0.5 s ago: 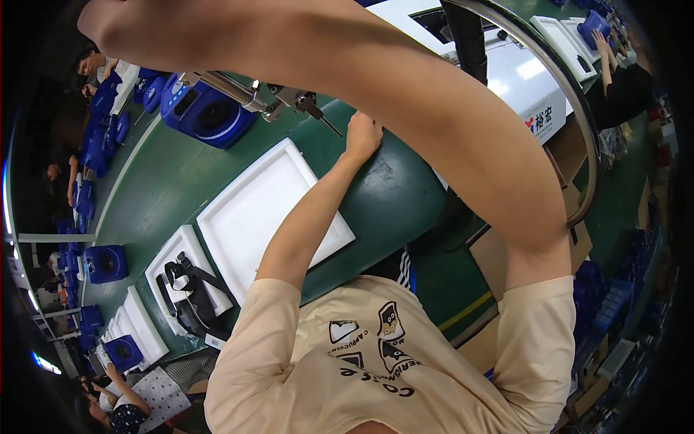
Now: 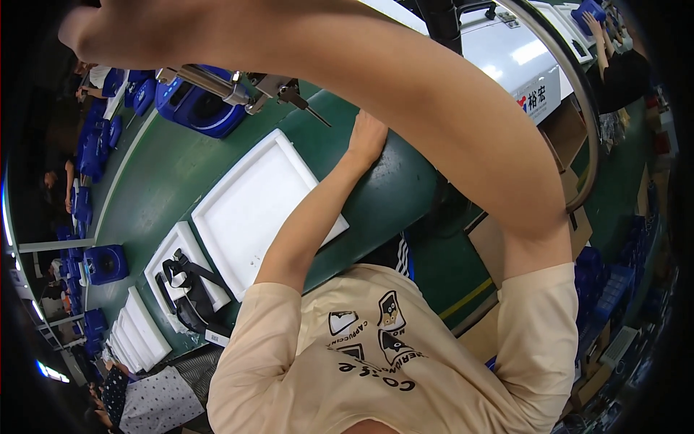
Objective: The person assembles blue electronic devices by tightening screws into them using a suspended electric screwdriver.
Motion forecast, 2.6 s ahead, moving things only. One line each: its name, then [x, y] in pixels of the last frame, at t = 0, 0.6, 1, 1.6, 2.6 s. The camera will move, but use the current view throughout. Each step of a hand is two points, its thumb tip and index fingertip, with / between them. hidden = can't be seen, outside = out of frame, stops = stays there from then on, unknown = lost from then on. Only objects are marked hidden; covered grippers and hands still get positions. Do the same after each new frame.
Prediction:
suspended electric screwdriver: [208, 82] [204, 86] [187, 100] [64, 59] [145, 104]
left hand: [380, 122]/[387, 105] [417, 179]/[419, 175] [420, 178]/[424, 169] outside [290, 268]/[288, 262]

